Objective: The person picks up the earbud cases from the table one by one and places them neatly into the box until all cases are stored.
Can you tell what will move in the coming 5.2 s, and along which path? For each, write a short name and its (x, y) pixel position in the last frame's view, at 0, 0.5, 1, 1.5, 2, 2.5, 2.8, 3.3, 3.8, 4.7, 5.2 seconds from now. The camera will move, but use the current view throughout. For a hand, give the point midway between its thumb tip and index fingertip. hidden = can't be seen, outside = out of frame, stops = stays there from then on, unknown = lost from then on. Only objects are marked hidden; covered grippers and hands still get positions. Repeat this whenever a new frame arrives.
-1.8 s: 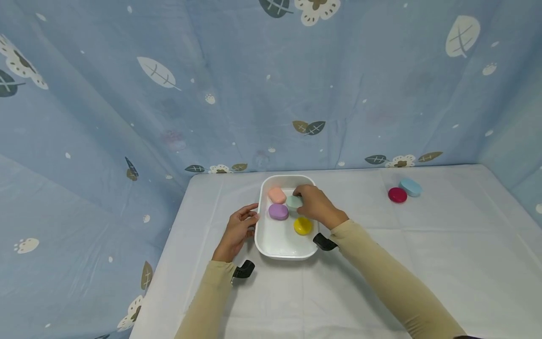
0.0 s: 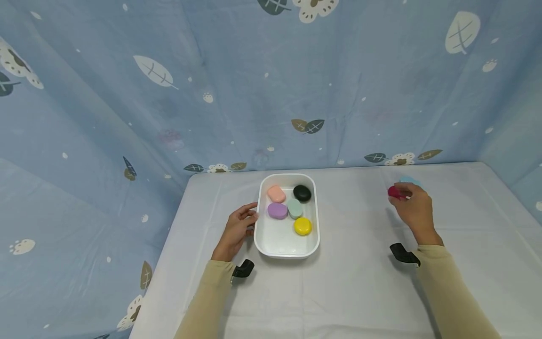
red round earbud case: (396, 193) (397, 193) (396, 194) (393, 195) (392, 196) (392, 196) (392, 196) (373, 196) (342, 196) (299, 207) (285, 215)
right hand: (395, 192) (403, 196) (400, 195) (394, 197) (393, 198) (393, 198) (393, 199) (373, 197) (342, 199) (297, 210) (281, 218)

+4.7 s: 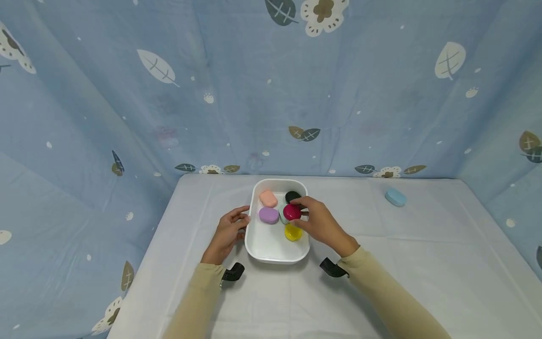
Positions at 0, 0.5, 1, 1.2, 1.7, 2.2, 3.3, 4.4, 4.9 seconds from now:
red round earbud case: (292, 212) (278, 219) (269, 221) (267, 221) (263, 230) stops
right hand: (290, 215) (274, 222) (266, 224) (263, 224) (269, 221) (315, 205) (397, 203) (398, 196) (392, 199)

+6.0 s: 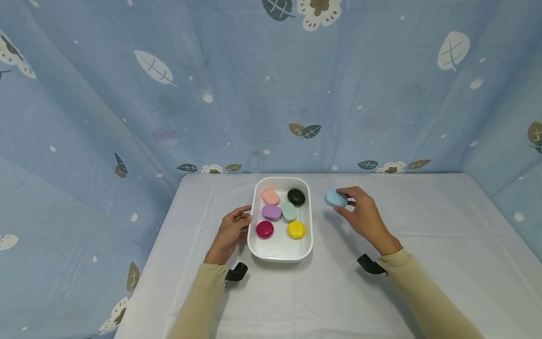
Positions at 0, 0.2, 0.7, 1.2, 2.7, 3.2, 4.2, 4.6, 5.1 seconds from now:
light blue earbud case: (336, 199) (329, 200) (312, 205) (302, 213) (280, 230) (271, 247) stops
right hand: (337, 201) (329, 203) (312, 208) (301, 216) (277, 235) (271, 244) (317, 220) (336, 218) (351, 221)

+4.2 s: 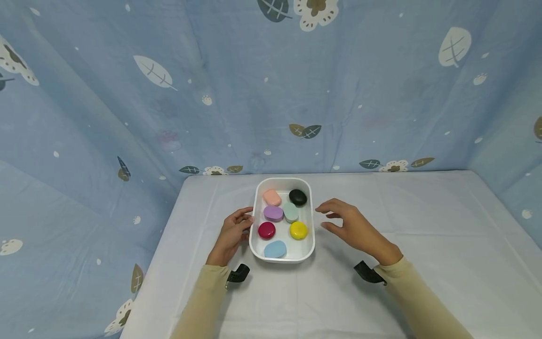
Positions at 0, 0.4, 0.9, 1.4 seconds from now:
right hand: (318, 221) (337, 218) (352, 221) (366, 219)

